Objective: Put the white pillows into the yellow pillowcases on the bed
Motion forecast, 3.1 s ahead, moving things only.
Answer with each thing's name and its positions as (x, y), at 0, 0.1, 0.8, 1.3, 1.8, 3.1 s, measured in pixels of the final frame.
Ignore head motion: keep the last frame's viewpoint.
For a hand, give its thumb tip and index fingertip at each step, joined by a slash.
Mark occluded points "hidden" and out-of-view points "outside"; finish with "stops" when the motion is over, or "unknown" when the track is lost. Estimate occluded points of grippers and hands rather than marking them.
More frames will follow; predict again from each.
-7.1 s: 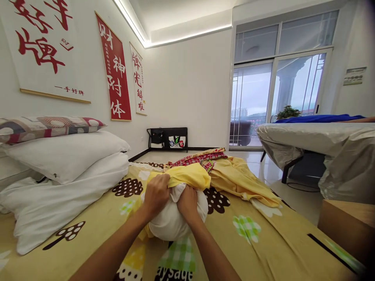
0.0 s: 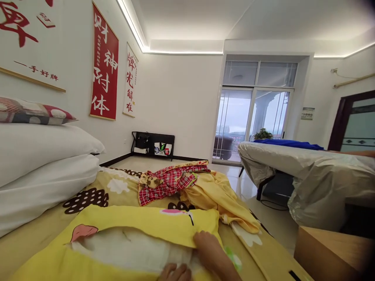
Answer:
yellow cartoon pillowcase: (138, 225) (141, 227) (147, 226) (147, 223) (147, 228) (156, 223)
white pillow: hidden (143, 247) (140, 251) (140, 252) (140, 256) (144, 242)
right hand: (203, 248)/(196, 249) (214, 234)/(203, 222) (227, 228)/(217, 217) (220, 229)/(213, 220) (228, 223)/(220, 212) (230, 225)/(217, 210)

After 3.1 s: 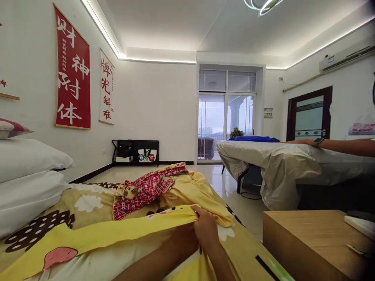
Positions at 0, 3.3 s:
yellow cartoon pillowcase: (123, 236) outside
white pillow: (111, 261) (50, 263)
left hand: (199, 232)/(202, 222) (44, 213)/(53, 207)
right hand: (200, 222)/(189, 208) outside/(179, 265)

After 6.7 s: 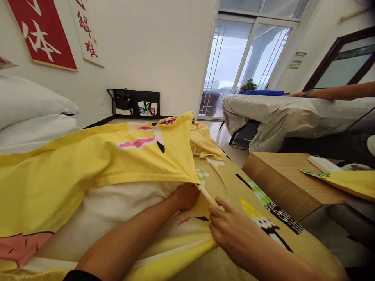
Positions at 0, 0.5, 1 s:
yellow cartoon pillowcase: (105, 173) (111, 173) (111, 196)
white pillow: (108, 215) (124, 209) hidden
left hand: (198, 200)/(198, 198) (184, 209)/(185, 206) (63, 165)/(56, 173)
right hand: (214, 232)/(216, 234) (230, 201)/(228, 213) (174, 161)/(176, 162)

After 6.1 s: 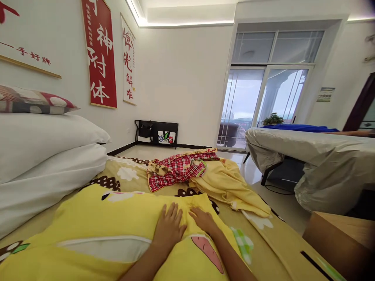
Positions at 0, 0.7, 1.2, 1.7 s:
yellow cartoon pillowcase: (132, 229) (145, 228) (156, 225) (148, 222)
white pillow: (120, 248) (127, 240) (145, 240) (143, 236)
left hand: (188, 220)/(185, 209) (178, 211)/(180, 205) (186, 253)/(194, 252) (190, 257)/(197, 235)
right hand: (189, 211)/(191, 212) (183, 242)/(181, 236) (212, 271)/(204, 263) (206, 217)/(200, 211)

